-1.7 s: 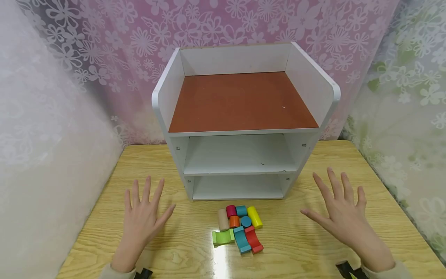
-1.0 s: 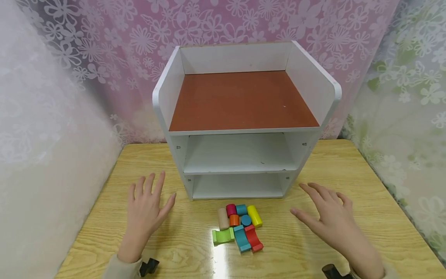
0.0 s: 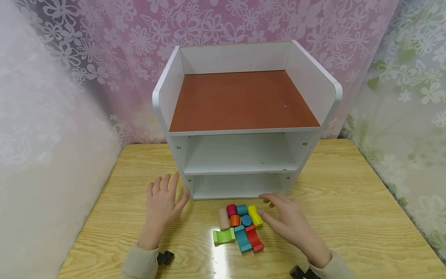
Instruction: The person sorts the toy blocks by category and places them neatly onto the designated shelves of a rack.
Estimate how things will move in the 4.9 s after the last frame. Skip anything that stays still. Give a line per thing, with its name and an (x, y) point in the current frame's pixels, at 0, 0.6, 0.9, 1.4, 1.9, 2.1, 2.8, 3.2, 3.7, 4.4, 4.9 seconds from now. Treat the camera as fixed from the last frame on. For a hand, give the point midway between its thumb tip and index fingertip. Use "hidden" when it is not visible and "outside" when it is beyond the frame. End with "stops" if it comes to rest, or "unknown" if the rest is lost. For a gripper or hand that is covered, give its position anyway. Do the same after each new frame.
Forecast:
yellow cylinder block: (255, 216) (255, 216) (253, 214) (253, 212) (253, 211) (254, 208) (251, 207) (249, 203) (244, 184) (229, 128) (215, 105)
left hand: (188, 182) (194, 184) (194, 187) (195, 189) (195, 191) (195, 192) (195, 191) (195, 193) (195, 191) stops
right hand: (262, 204) (257, 205) (256, 207) (254, 210) (255, 206) (255, 204) (256, 205) (253, 201) (250, 182) (236, 123) (221, 100)

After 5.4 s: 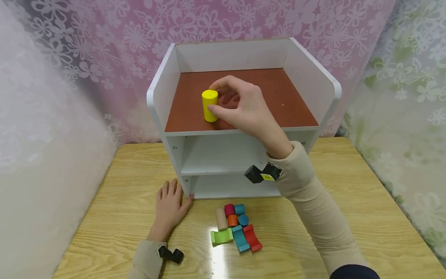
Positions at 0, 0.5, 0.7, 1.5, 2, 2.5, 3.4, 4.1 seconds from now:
right hand: (215, 99) (222, 98) (226, 110) (223, 168) (221, 191) (219, 200) (220, 207) (220, 216)

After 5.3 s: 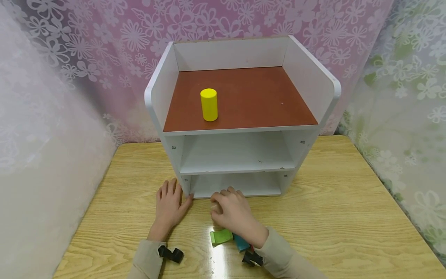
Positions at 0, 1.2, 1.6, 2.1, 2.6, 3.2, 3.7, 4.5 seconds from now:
natural wood cylinder block: (216, 211) (230, 199) (239, 187) (250, 158) (259, 108) (262, 104) stops
right hand: (217, 206) (230, 197) (239, 186) (250, 156) (260, 101) (262, 98) (265, 95) (273, 118)

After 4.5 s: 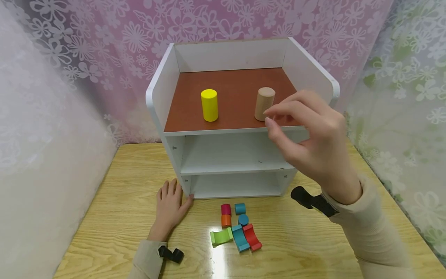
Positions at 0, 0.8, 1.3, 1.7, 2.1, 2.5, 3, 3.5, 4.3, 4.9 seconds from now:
red arch block: (252, 238) (252, 238) (252, 238) (252, 238) (252, 238) (251, 237) (251, 237) (251, 233) (240, 217) (223, 183)
right hand: (273, 118) (254, 177) (245, 201) (246, 221) (254, 238) (254, 237) (254, 236) (254, 231) (241, 216) (225, 184)

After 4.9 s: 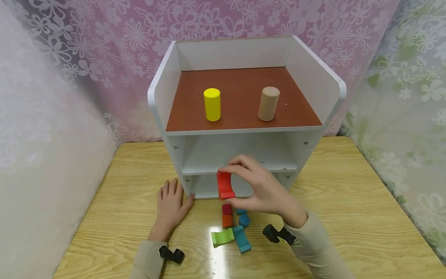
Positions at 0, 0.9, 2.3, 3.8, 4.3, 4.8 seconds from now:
red arch block: (225, 184) (211, 156) stops
right hand: (228, 186) (213, 157) (212, 155) (222, 208) (224, 225) (223, 232)

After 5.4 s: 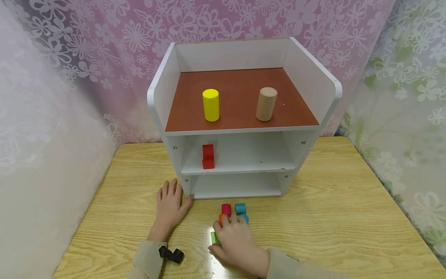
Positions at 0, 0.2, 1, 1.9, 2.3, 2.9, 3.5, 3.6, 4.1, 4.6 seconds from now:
green arch block: (215, 239) (215, 239) (211, 242) (210, 245) (212, 247) (212, 240) (222, 218) (223, 213) (231, 189) (237, 160)
right hand: (218, 236) (218, 236) (219, 237) (213, 245) (216, 243) (212, 238) (221, 216) (221, 213) (230, 189) (237, 160)

